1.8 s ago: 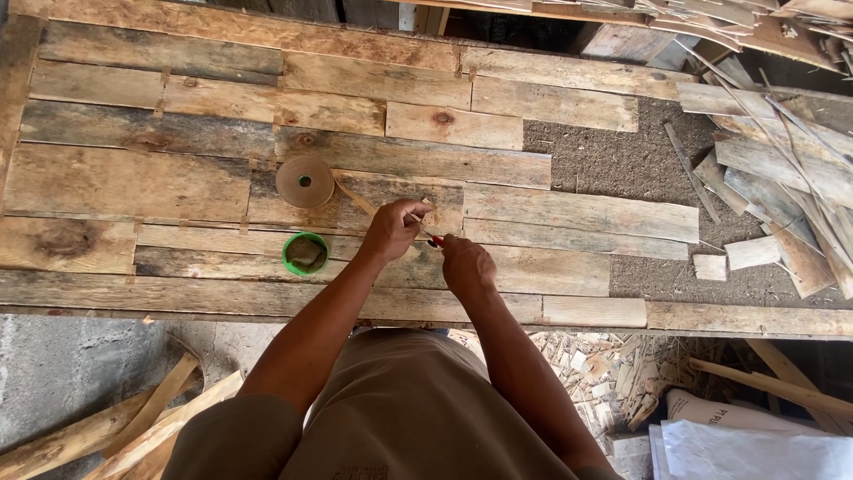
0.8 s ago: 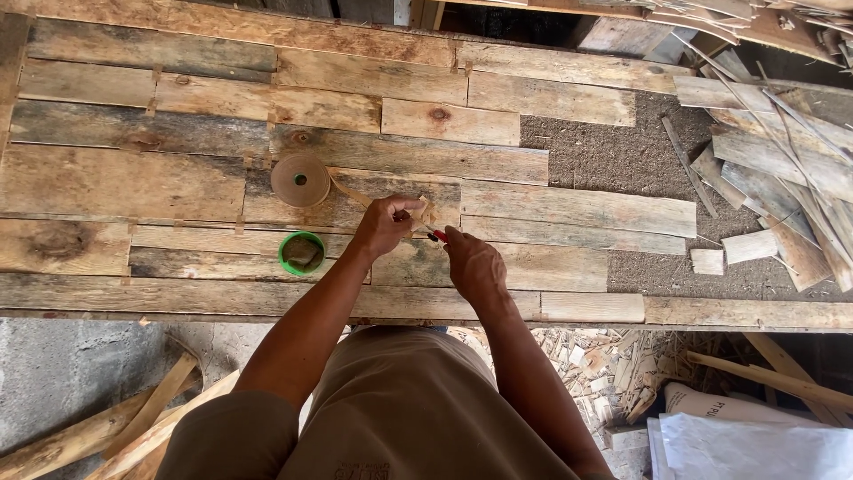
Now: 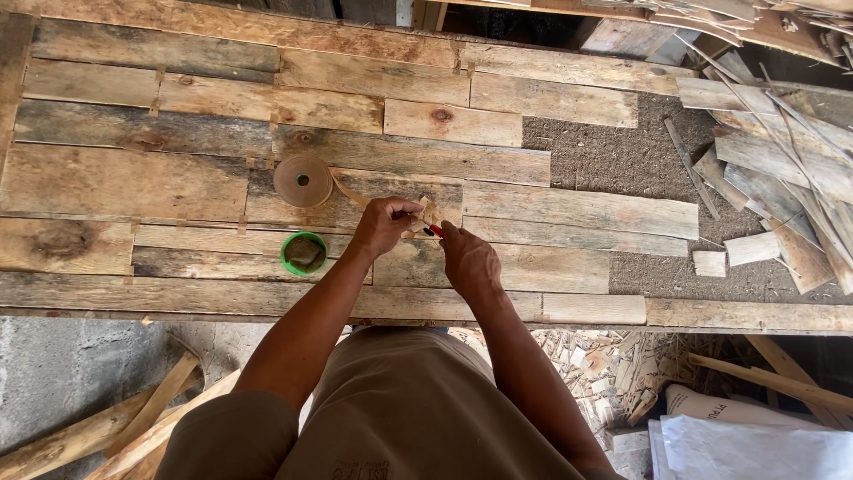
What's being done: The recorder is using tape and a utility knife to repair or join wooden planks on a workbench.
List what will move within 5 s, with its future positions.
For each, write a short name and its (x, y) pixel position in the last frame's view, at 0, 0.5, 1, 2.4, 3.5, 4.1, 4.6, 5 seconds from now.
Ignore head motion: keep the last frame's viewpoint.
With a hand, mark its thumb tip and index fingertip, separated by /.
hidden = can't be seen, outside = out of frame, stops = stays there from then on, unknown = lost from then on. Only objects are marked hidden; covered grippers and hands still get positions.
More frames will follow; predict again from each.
red utility knife: (436, 229) (433, 230) (433, 228) (437, 228) (417, 211) (416, 213) (423, 218) (425, 217)
left hand: (416, 218)/(421, 209) (414, 218)/(419, 205) (415, 220)/(421, 205) (401, 206)/(401, 194) (400, 202)/(405, 189) (399, 200)/(408, 185) (399, 201)/(402, 197) (398, 196)/(397, 188)
right hand: (444, 242)/(447, 232) (443, 241)/(445, 233) (444, 240)/(445, 234) (446, 240)/(450, 238) (429, 225)/(430, 213) (430, 229)/(431, 224) stops

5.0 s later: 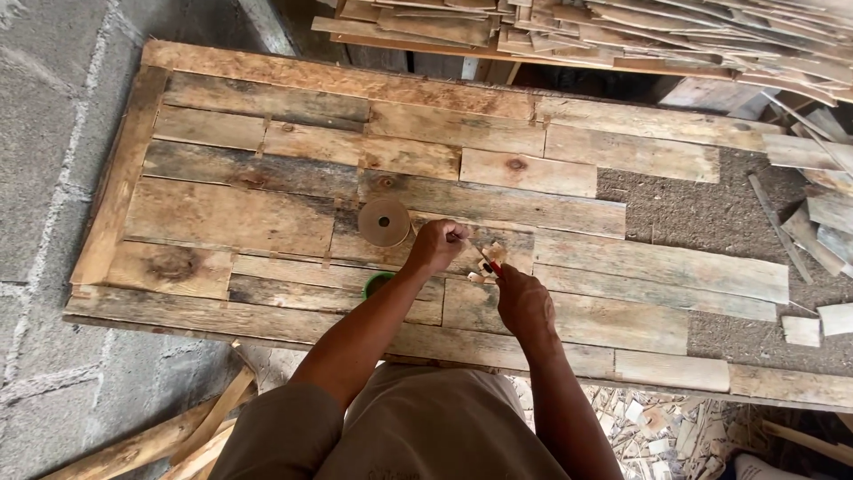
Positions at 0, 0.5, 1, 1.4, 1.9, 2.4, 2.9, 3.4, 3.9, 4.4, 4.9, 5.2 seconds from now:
red utility knife: (494, 267) (491, 266) (489, 259) (489, 257) (483, 248) (479, 241) (485, 254) (490, 248) (482, 237) (480, 236) (477, 232) (475, 230)
left hand: (466, 243)/(465, 236) (464, 242)/(465, 241) (466, 236)/(464, 235) (463, 240)/(467, 221) (458, 239)/(464, 226) (457, 237)/(466, 223) (459, 237)/(465, 228) (459, 223)/(465, 210) (455, 220)/(456, 212) (454, 224)/(459, 212) stops
right hand: (497, 279)/(501, 277) (497, 276)/(499, 267) (497, 269)/(500, 258) (497, 268)/(498, 258) (492, 257)/(491, 246) (492, 255)/(488, 243) (500, 271)/(497, 264) (499, 260)/(499, 259) (488, 251)/(491, 243) (486, 246)/(489, 234) stops

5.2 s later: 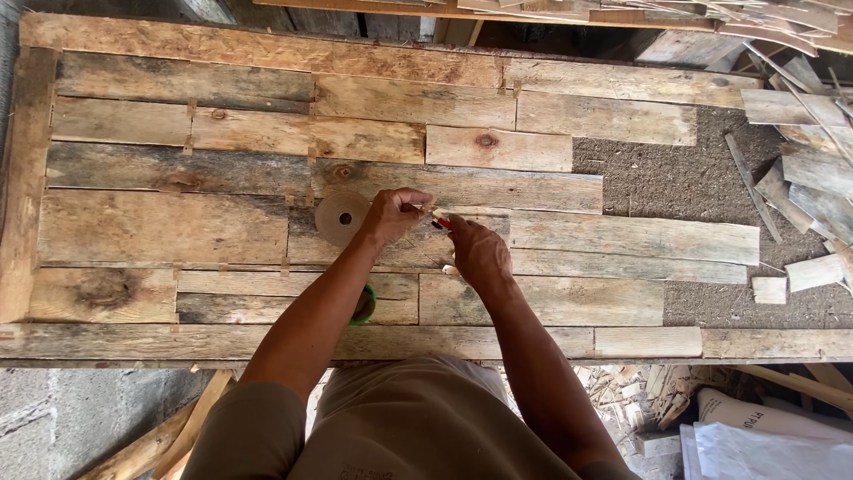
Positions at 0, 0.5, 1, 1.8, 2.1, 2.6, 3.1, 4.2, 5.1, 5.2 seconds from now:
red utility knife: (444, 223) (441, 225) (519, 240) (551, 279) stops
small brown tape piece: hidden hidden (433, 208) (355, 252) (363, 282) (352, 297) (349, 295) (350, 295) (346, 305) (343, 304)
left hand: (424, 213)/(430, 199) (427, 217)/(433, 209) (424, 208)/(432, 205) (348, 254)/(345, 235) (355, 284)/(349, 257) (339, 302)/(328, 279) (351, 291)/(321, 289) (345, 288)/(330, 289) (335, 305)/(318, 290) (337, 302)/(314, 289)
right hand: (454, 236)/(453, 220) (453, 239)/(451, 226) (514, 251)/(521, 247) (452, 261)/(446, 257) (376, 280)/(373, 265) (357, 296)/(358, 293) (355, 294)/(367, 276) (354, 296)/(365, 283) (359, 301)/(362, 287) (363, 303)/(358, 290)

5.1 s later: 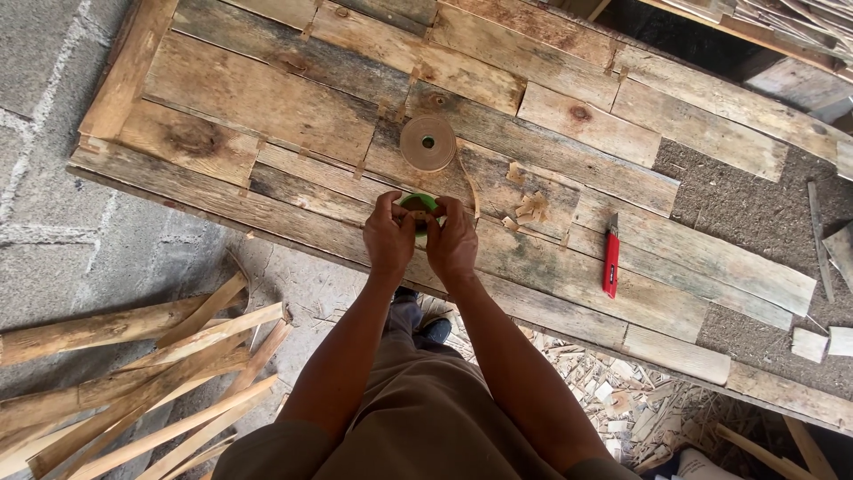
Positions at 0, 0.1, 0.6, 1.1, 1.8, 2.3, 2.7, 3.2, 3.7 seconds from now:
small brown tape piece: (418, 216) (418, 213) (414, 212) (430, 236) (459, 267) (493, 258) (473, 262) stops
left hand: (407, 214)/(398, 193) (410, 211)/(396, 190) (411, 210)/(395, 191) (426, 237)/(413, 225) (458, 268)/(450, 262) (469, 306)/(461, 285) (476, 317)/(464, 275) stops
right hand: (432, 216)/(440, 203) (437, 218)/(437, 203) (436, 240)/(423, 206) (450, 235)/(450, 229) (467, 269)/(468, 270) (493, 253)/(495, 255) (478, 257)/(480, 256) (474, 255)/(475, 255) (471, 256)/(475, 254)

